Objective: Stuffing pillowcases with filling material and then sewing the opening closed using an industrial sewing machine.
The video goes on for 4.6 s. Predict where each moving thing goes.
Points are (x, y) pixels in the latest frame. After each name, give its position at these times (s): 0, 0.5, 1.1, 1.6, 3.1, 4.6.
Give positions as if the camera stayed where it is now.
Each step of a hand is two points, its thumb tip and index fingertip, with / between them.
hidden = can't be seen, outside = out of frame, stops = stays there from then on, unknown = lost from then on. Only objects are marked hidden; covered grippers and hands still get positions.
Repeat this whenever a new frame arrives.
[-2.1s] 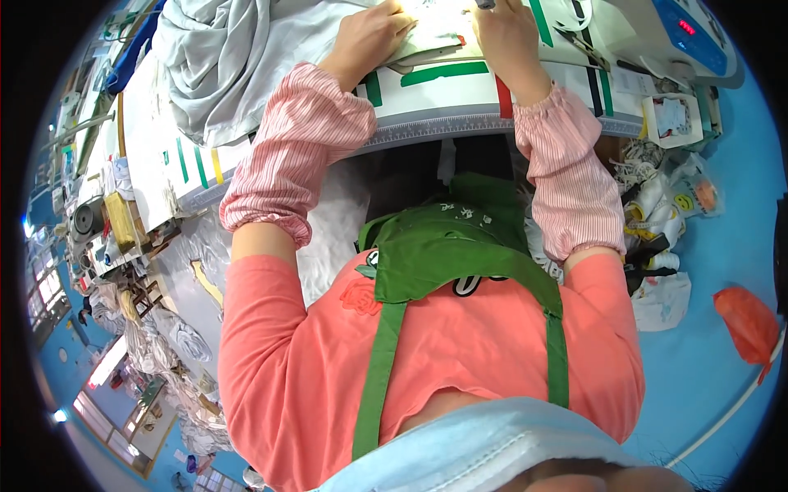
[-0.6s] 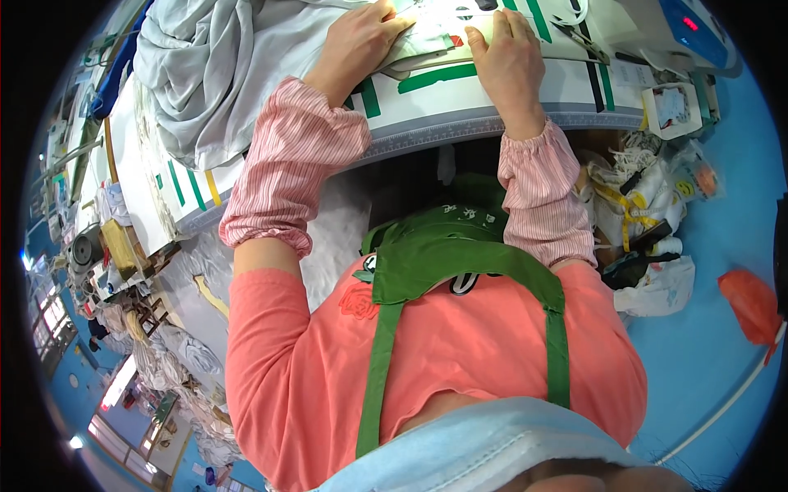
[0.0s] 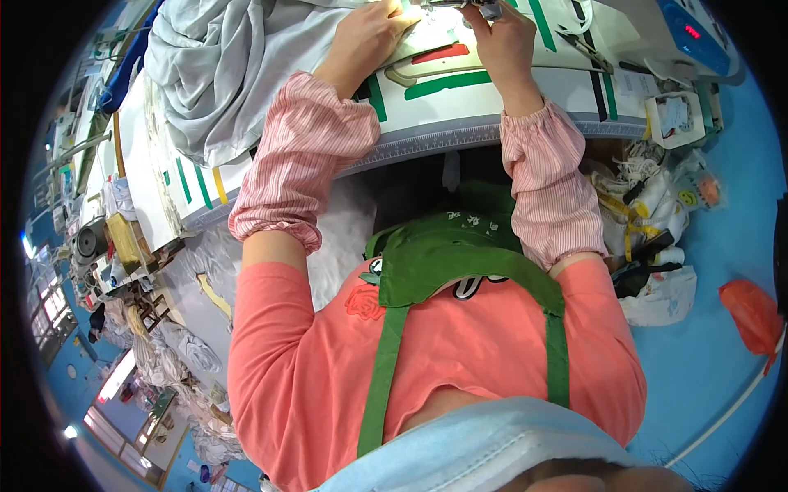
pale grey-green pillowcase: (246, 68) (247, 66) (241, 70) (242, 66) (400, 75) (339, 97)
left hand: (400, 28)/(402, 24) (405, 34)/(413, 29) (395, 25)/(399, 20) (402, 31)/(410, 26) (399, 76)/(390, 55) (443, 85)/(439, 60)
right hand: (460, 8)/(471, 1) (469, 13)/(477, 11) (460, 32)/(459, 24) (467, 32)/(464, 24) (475, 142)/(469, 133) (476, 195)/(464, 189)

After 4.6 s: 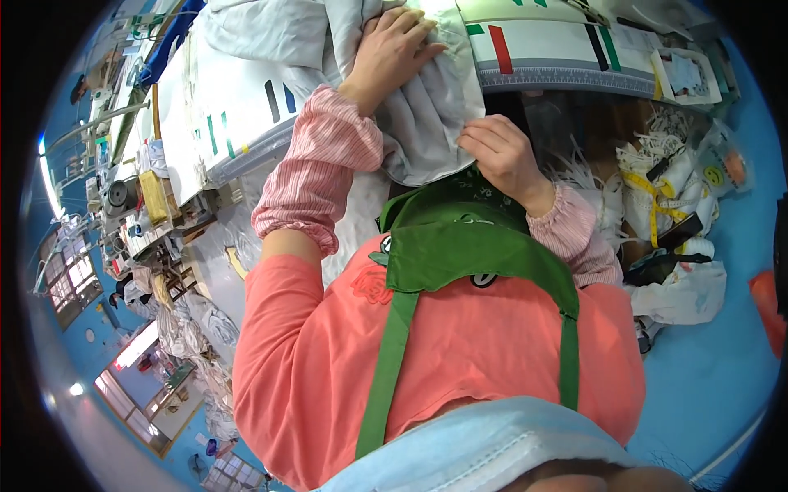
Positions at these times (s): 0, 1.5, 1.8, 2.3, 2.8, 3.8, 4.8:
pale grey-green pillowcase: (345, 55) (366, 46) (319, 19) (327, 30) (323, 31) (307, 37) (300, 29)
left hand: (442, 45)/(436, 24) outside (429, 12)/(437, 4) (437, 35)/(438, 25) (438, 29)/(438, 22) (429, 39)/(432, 29) (420, 26)/(428, 19)
right hand: (479, 148)/(464, 140) (467, 59)/(446, 47) (462, 60)/(439, 51) (460, 63)/(438, 54) (460, 57)/(442, 53) (456, 65)/(447, 55) (455, 40)/(441, 29)

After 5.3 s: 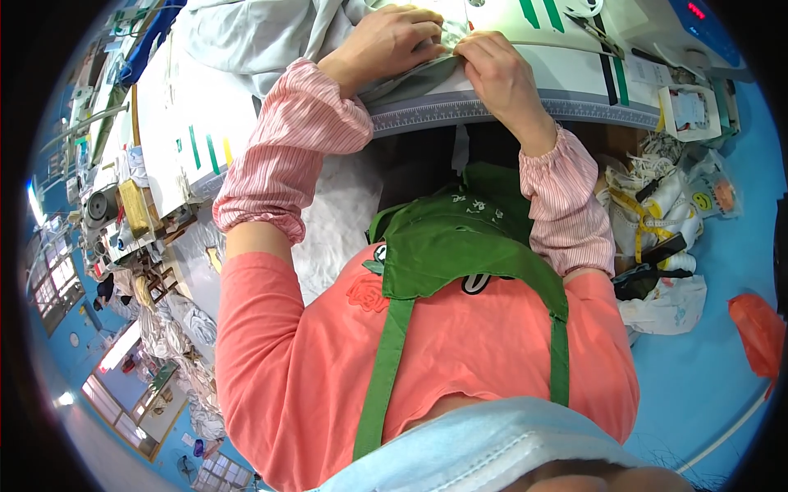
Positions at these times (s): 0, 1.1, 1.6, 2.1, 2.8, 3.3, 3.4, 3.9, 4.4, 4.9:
pale grey-green pillowcase: (295, 34) (280, 28) (278, 31) (278, 29) (306, 39) (252, 27) (276, 28) stops
left hand: (438, 47)/(434, 36) (416, 14)/(406, 11) (408, 27)/(412, 24) (413, 13)/(417, 9) (443, 48)/(435, 40) outside (417, 29)/(428, 13) (419, 28)/(426, 20) (421, 26)/(428, 12) (414, 17)/(421, 2)
right hand: (469, 59)/(459, 47) (461, 29)/(453, 20) (464, 29)/(459, 26) (470, 19)/(465, 17) outside (448, 20)/(447, 10) (455, 21)/(454, 10) (456, 22)/(450, 9) (456, 15)/(449, 6) (474, 9)/(476, 3)

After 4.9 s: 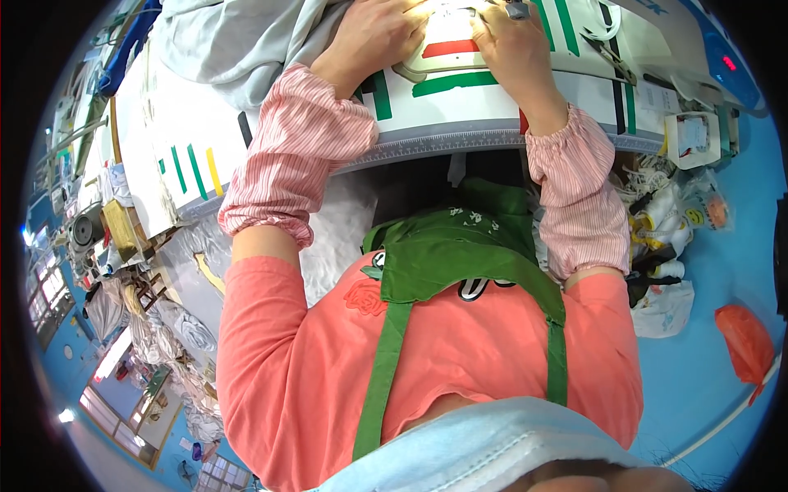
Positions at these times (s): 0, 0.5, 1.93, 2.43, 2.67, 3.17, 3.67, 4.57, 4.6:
pale grey-green pillowcase: (256, 43) (252, 42) (237, 63) (255, 84) (257, 91) (257, 87) stops
black thread snips: (613, 63) (613, 63) (612, 62) (433, 53) stops
left hand: (416, 27)/(425, 10) (416, 25)/(422, 10) (412, 28)/(412, 21) (406, 69)/(416, 48) (408, 68)/(417, 47) (406, 71)/(416, 51) (403, 77)/(414, 56) (406, 74)/(411, 62) (406, 76)/(411, 63)
right hand: (485, 23)/(487, 16) (485, 7)/(494, 3) (616, 73)/(619, 64) (451, 62)/(442, 37) (446, 64)/(444, 37) stops

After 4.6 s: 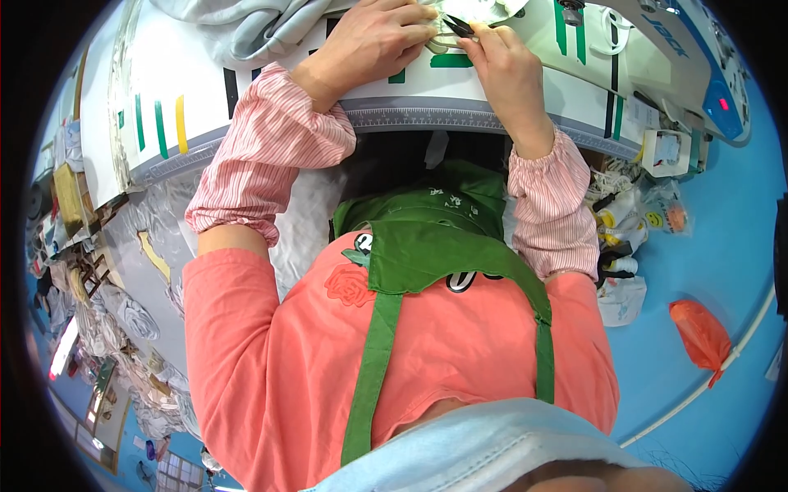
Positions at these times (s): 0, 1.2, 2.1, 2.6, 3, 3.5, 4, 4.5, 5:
pale grey-green pillowcase: (256, 25) outside (201, 176) (212, 245) (226, 297) (249, 354) stops
black thread snips: (464, 28) (577, 68) (583, 60) (590, 57) (621, 81) (613, 77) (606, 67) (591, 94) (591, 94)
white and green leaf-print pillowcase: (305, 219) (305, 219) (305, 219) (305, 219) (305, 219) (203, 247) (245, 232) (244, 243) (270, 236)
left hand: (417, 47)/(427, 35) outside (263, 314)/(263, 300) (271, 181)/(260, 172) (209, 143)/(199, 139) (206, 147)/(201, 140) (280, 179)/(277, 174) (272, 189)/(267, 188) (224, 224)/(213, 225)
right hand: (461, 41)/(470, 22) (582, 77)/(588, 65) (587, 67)/(592, 54) (595, 62)/(601, 53) (610, 72)/(616, 63) (608, 74)/(614, 66) (619, 68)/(624, 63) (577, 96)/(589, 79) (278, 223)/(240, 176)

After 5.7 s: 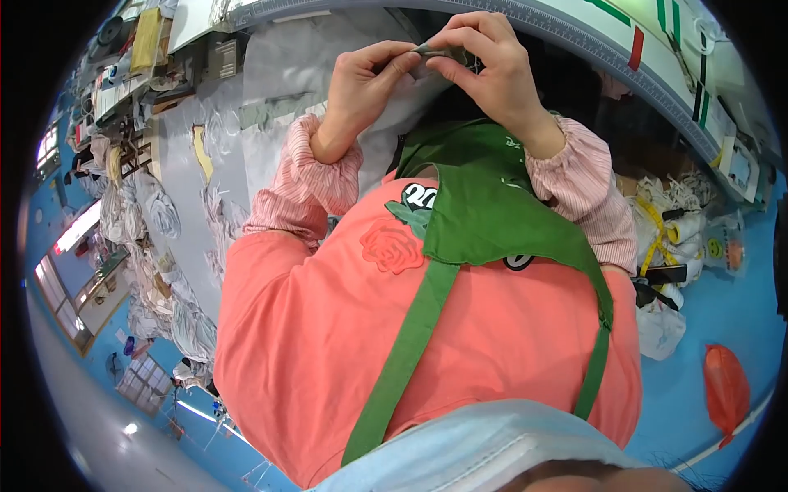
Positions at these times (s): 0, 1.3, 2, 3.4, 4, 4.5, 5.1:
white and green leaf-print pillowcase: (314, 98) (316, 99) (322, 109) (311, 131) (436, 150) stops
left hand: (412, 56)/(418, 50) (431, 69)/(439, 63) (429, 81)/(440, 76) (433, 69)/(435, 55) (296, 114)/(284, 120) (281, 105)/(276, 108) (295, 122)/(287, 118)
right hand: (436, 62)/(439, 46) (454, 65)/(459, 56) (451, 85)/(446, 74) (466, 73)/(460, 57) (696, 180)/(692, 168) (698, 177)/(695, 165) (699, 176)/(697, 163)

